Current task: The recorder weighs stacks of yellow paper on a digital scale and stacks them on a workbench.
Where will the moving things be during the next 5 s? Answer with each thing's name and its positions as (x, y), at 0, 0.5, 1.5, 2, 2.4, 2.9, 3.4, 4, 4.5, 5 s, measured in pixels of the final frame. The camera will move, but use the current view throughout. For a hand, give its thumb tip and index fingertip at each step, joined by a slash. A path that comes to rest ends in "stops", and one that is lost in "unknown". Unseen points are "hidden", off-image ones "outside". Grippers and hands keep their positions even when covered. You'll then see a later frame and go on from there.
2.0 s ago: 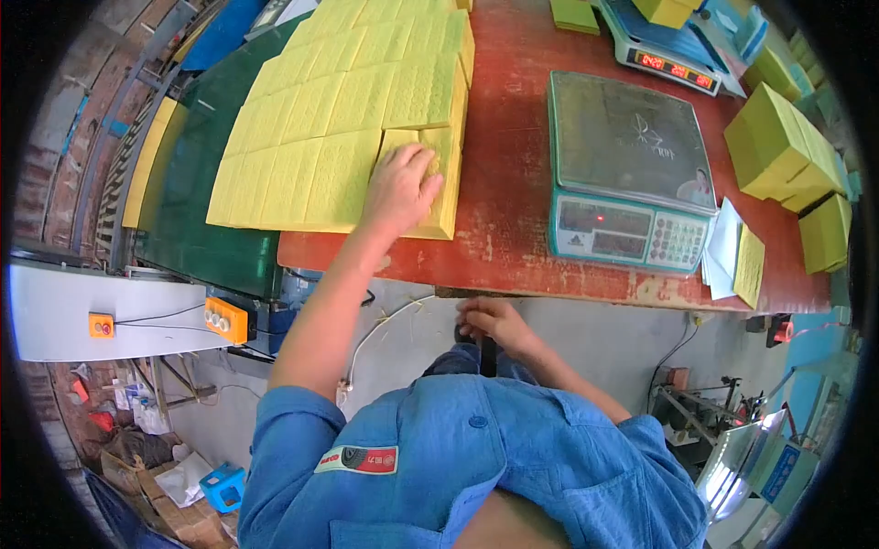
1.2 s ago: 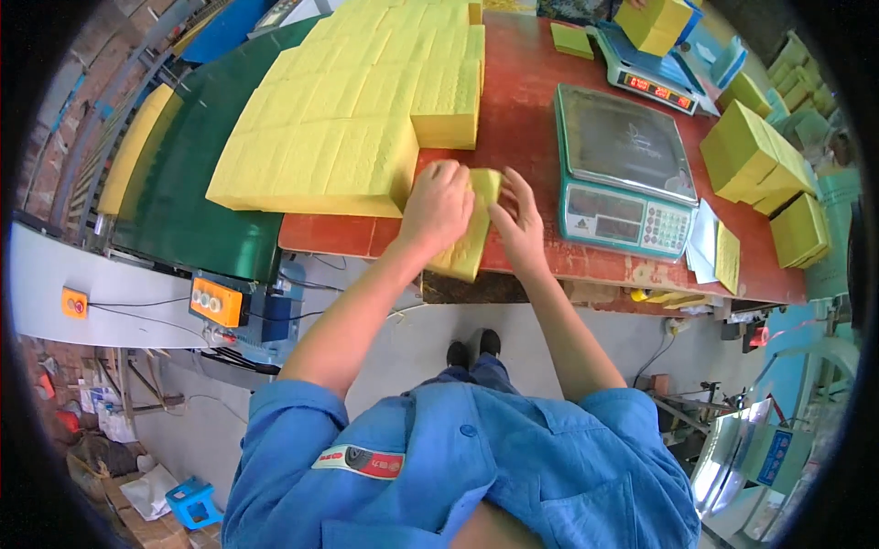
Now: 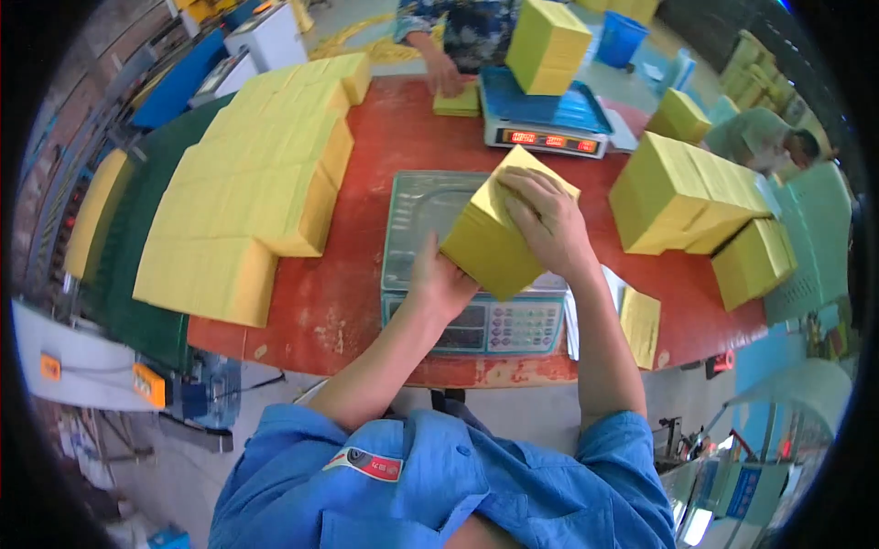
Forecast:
thick stack of yellow paper: (505, 226) (480, 233) (475, 245) (475, 245) (475, 245) (475, 245) (475, 245) (475, 245) (475, 245) (491, 226)
thick stack of yellow paper: (295, 209) (295, 209) (312, 205) (332, 283) (327, 308) (303, 356) (342, 339) (509, 168) (507, 174) (505, 140)
left hand: (440, 227)/(476, 225) (451, 296)/(454, 252) (333, 230)/(305, 223) (303, 305)/(310, 274) (293, 368)/(299, 354) (292, 377)/(304, 360) (293, 360)/(315, 331) (485, 112)/(500, 131) (467, 110)/(497, 135) (447, 153)/(471, 157)
right hand: (514, 205)/(509, 180) (482, 216)/(474, 190) (312, 181)/(302, 177) (377, 258)/(385, 257) (336, 300)/(356, 276) (318, 368)/(342, 327) (417, 367)/(424, 317) (571, 200)/(556, 193) (565, 215)/(557, 204) (550, 166)/(524, 160)

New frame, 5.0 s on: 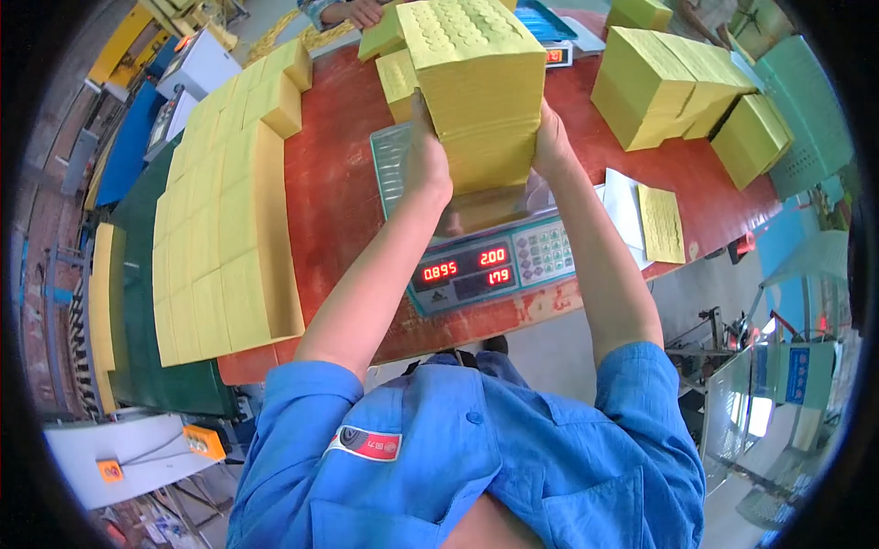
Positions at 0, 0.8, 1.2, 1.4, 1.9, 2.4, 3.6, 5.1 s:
left hand: (418, 98)/(443, 95) (354, 358)/(381, 312) (362, 341)/(397, 304) (359, 314)/(399, 285) (342, 251)/(358, 239) (348, 146)/(354, 148) (355, 127)/(355, 121) (411, 111)/(400, 95)
right hand: (530, 80)/(500, 83) (625, 281)/(590, 253) (608, 290)/(575, 266) (606, 283)/(576, 263) (518, 304)/(486, 289) (429, 269)/(409, 264) (423, 281)/(400, 272) unknown

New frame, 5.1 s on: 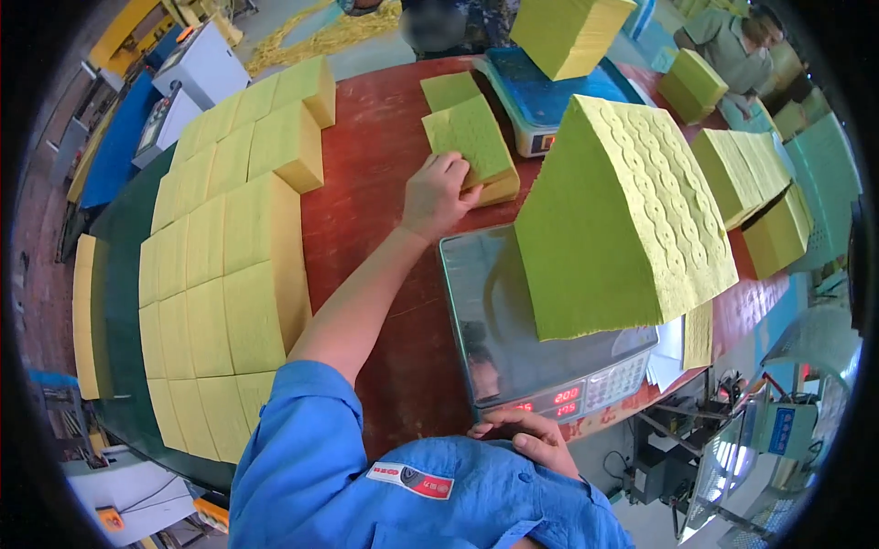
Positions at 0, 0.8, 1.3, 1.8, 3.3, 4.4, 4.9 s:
thin bundle of yellow paper sheets: (470, 140) (480, 134) (429, 151) (506, 476) (639, 145) (629, 159) (626, 149)
left hand: (476, 189)/(465, 167) (484, 175)/(475, 165) (395, 212)/(392, 203) (459, 508)/(470, 498) (581, 48)/(568, 49) (567, 70)/(559, 73) (531, 45)/(509, 28)

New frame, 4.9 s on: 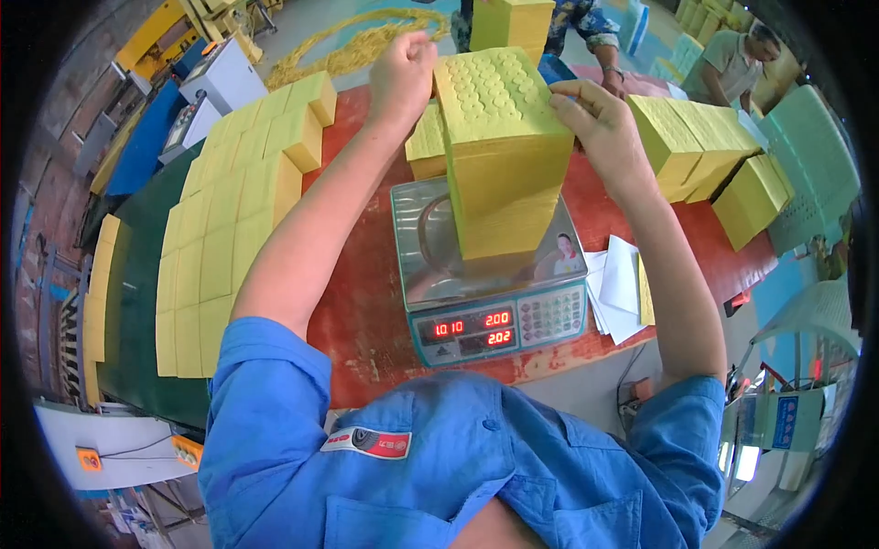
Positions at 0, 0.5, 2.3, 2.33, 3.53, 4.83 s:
thin bundle of yellow paper sheets: (500, 96) (505, 104) (520, 90) (524, 86) (408, 119) (434, 131)
left hand: (430, 45)/(423, 38) (348, 171)/(347, 156) (496, 120)/(501, 109) (494, 115)/(499, 103) (391, 126)/(395, 131) (402, 173)/(399, 164)
right hand: (555, 101)/(551, 98) (618, 164)/(598, 158) (594, 246)/(580, 239) (597, 244)/(582, 237) (455, 316)/(444, 288) (583, 280)/(571, 271)

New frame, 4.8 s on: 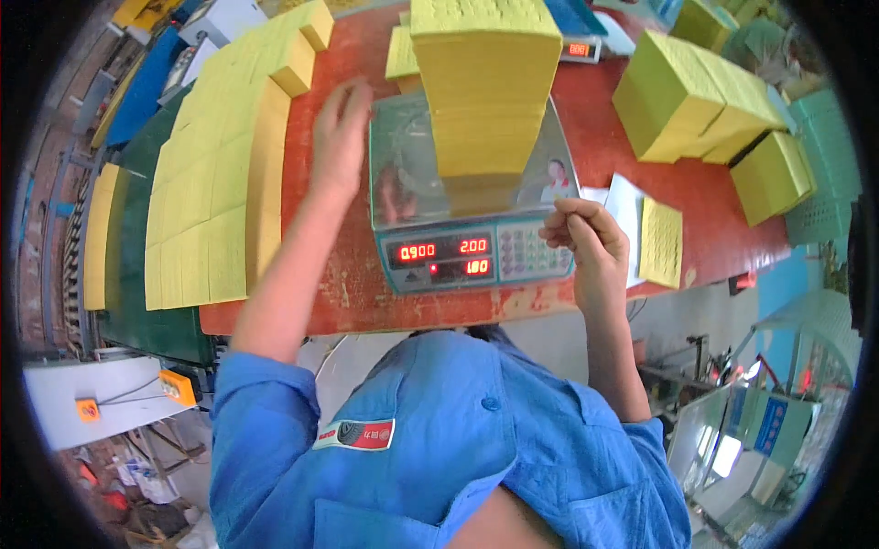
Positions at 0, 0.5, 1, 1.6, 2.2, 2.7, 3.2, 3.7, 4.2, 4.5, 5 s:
thick stack of yellow paper: (485, 144) (473, 175) (485, 236) (575, 262) (724, 229) (741, 193) stops
thick stack of yellow paper: (486, 62) (465, 60) (477, 119) (607, 143) (728, 170) (783, 181) (773, 170) stops
thick stack of yellow paper: (244, 257) (244, 257) (244, 257) (244, 257) (244, 257) (244, 257) (244, 257) (244, 257) (239, 271) (260, 271) (312, 303)
left hand: (361, 89)/(364, 82) (407, 120)/(429, 109) (365, 146)/(407, 130) (615, 103)/(618, 118) (752, 172)/(732, 171) (770, 221)/(789, 189) (768, 217)/(784, 195) (506, 268)/(497, 243) (246, 261)/(226, 252) (259, 274)/(238, 259) (342, 345)/(292, 302)
right hand: (569, 217)/(555, 205) (544, 140)/(521, 116) (565, 215)/(552, 193) (618, 240)/(588, 225) (733, 222)/(719, 213) (726, 254)/(728, 249) (734, 242)/(732, 234) (578, 283)/(571, 283) (237, 242)/(222, 229) (247, 241)/(240, 230) (405, 353)/(395, 335)

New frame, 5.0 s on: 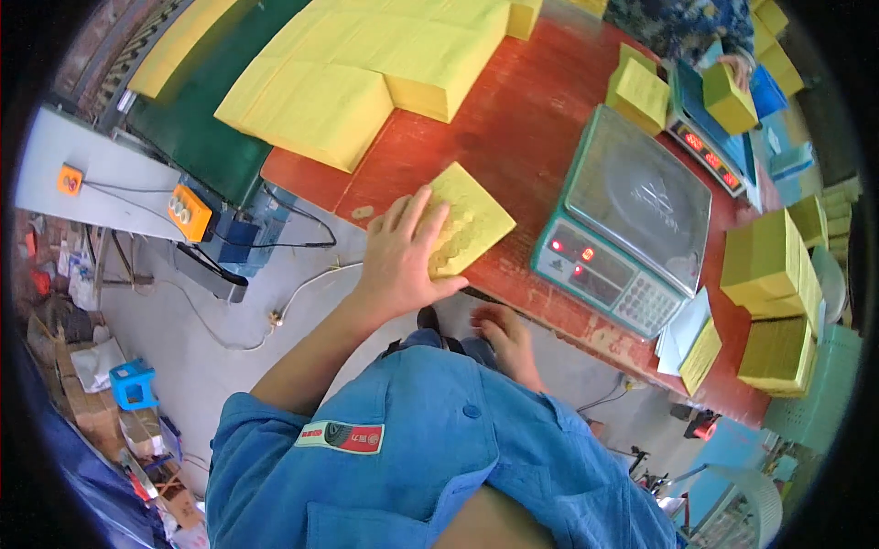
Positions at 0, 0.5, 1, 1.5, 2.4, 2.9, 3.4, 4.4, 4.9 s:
thick stack of yellow paper: (460, 222) (537, 256) (683, 193) (689, 205) stops
thick stack of yellow paper: (430, 75) (430, 75) (430, 75) (435, 66) (456, 223) (433, 245) (601, 199) (719, 161) (717, 168)
left hand: (457, 280)/(443, 208) (496, 276)/(495, 235) (644, 195)/(644, 198) (464, 87)/(443, 68) (394, 220)/(420, 173) (409, 259)/(415, 241) (596, 214)/(604, 185) (750, 130)/(718, 131) (749, 139)/(714, 135)
right hand: (487, 320)/(484, 298) (581, 341)/(578, 306) (705, 217)/(708, 196) (467, 66)/(464, 46) (500, 231)/(515, 218) (450, 245)/(471, 209) (688, 272)/(670, 229) (758, 201)/(739, 188) (752, 208)/(735, 194)

